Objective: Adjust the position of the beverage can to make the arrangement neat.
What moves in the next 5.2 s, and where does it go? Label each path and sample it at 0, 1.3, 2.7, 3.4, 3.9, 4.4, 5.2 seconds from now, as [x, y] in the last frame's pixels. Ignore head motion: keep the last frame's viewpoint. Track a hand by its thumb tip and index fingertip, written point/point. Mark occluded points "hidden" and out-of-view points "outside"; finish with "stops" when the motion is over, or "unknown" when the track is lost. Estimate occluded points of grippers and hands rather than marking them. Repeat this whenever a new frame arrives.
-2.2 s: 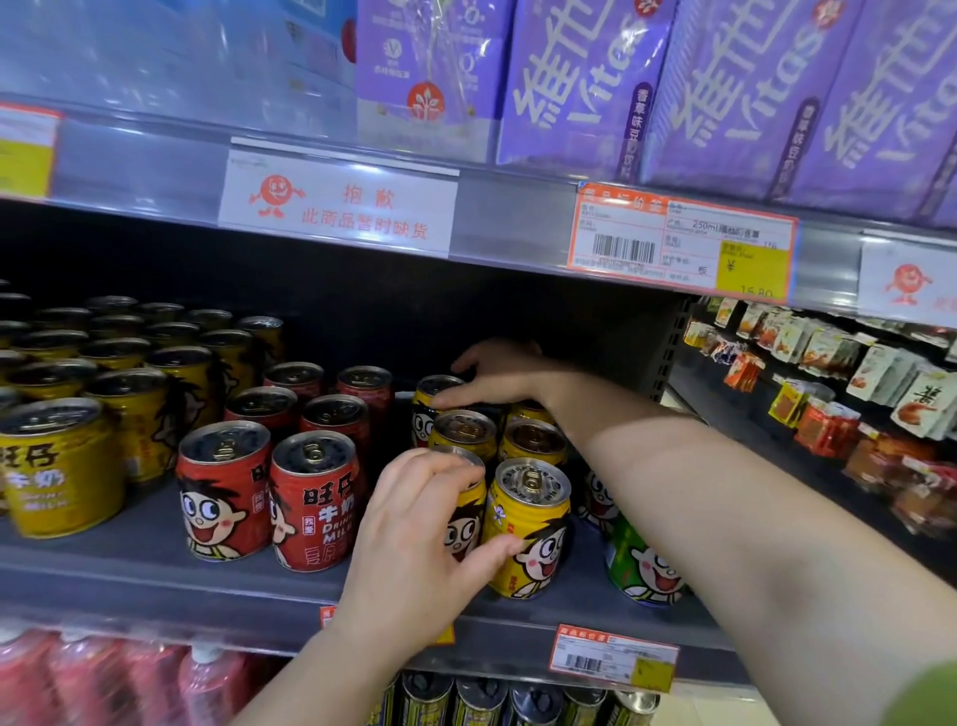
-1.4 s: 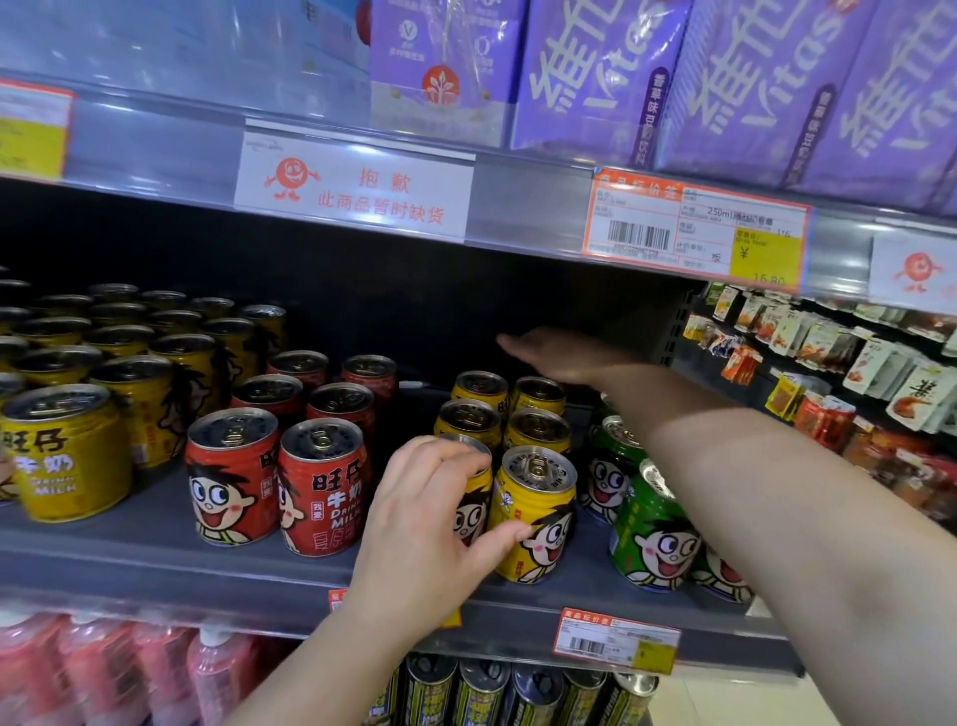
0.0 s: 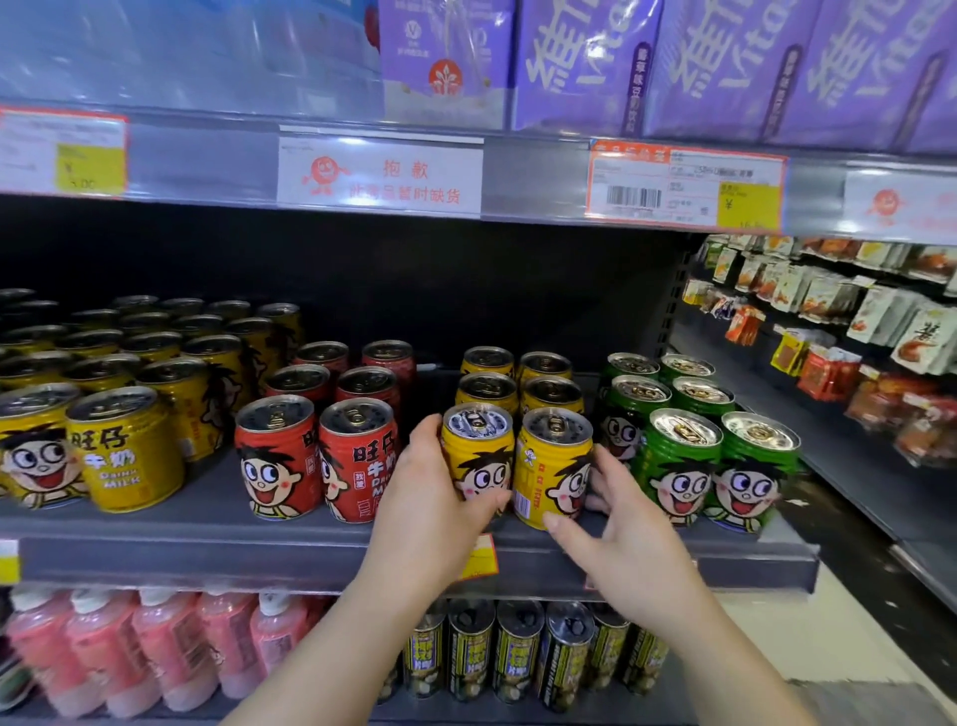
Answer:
green cartoon milk can: [676, 466] [676, 466] [672, 460] [701, 455] [683, 474] [683, 466] [669, 471]
green cartoon milk can: [749, 472] [749, 472] [773, 464] [775, 468] [760, 469] [737, 469] [716, 469]
left hand: [510, 494]/[467, 418] [546, 497]/[476, 383] [695, 497]/[606, 405] [725, 469]/[629, 373] [729, 452]/[616, 363] [716, 473]/[614, 385] [682, 508]/[614, 437]
right hand: [542, 517]/[594, 433] [602, 509]/[639, 449] [708, 515]/[721, 451] [769, 464]/[745, 430] [763, 419]/[731, 407] [751, 418]/[719, 400] [700, 416]/[694, 384]

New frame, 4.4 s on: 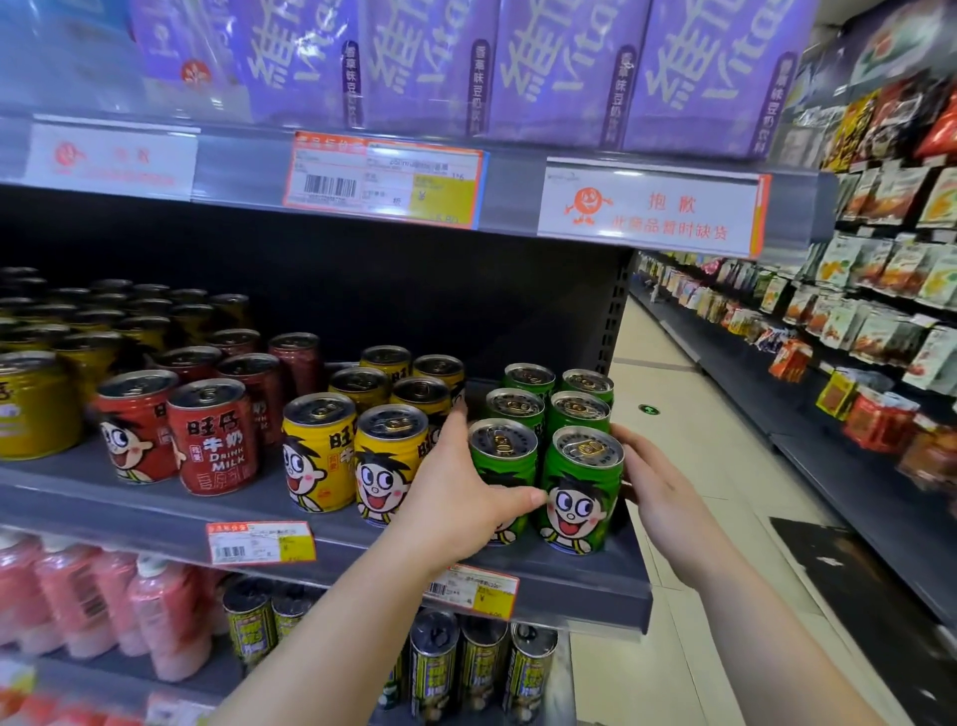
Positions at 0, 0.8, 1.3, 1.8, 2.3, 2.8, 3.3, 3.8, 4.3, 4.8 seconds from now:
left hand: [543, 489]/[469, 390] [509, 523]/[456, 441] [506, 518]/[467, 446] [505, 517]/[472, 448] [502, 516]/[474, 453] [496, 508]/[471, 453] [287, 517]/[269, 465] [108, 453]/[83, 420] [129, 450]/[120, 422] [125, 448]/[123, 411]
right hand: [621, 439]/[598, 418] [589, 434]/[593, 402] [583, 433]/[584, 399] [587, 449]/[583, 408] [639, 448]/[631, 427] [563, 526]/[612, 473] [335, 560]/[347, 529] [145, 476]/[228, 415] [143, 428]/[236, 399] [141, 450]/[239, 401]

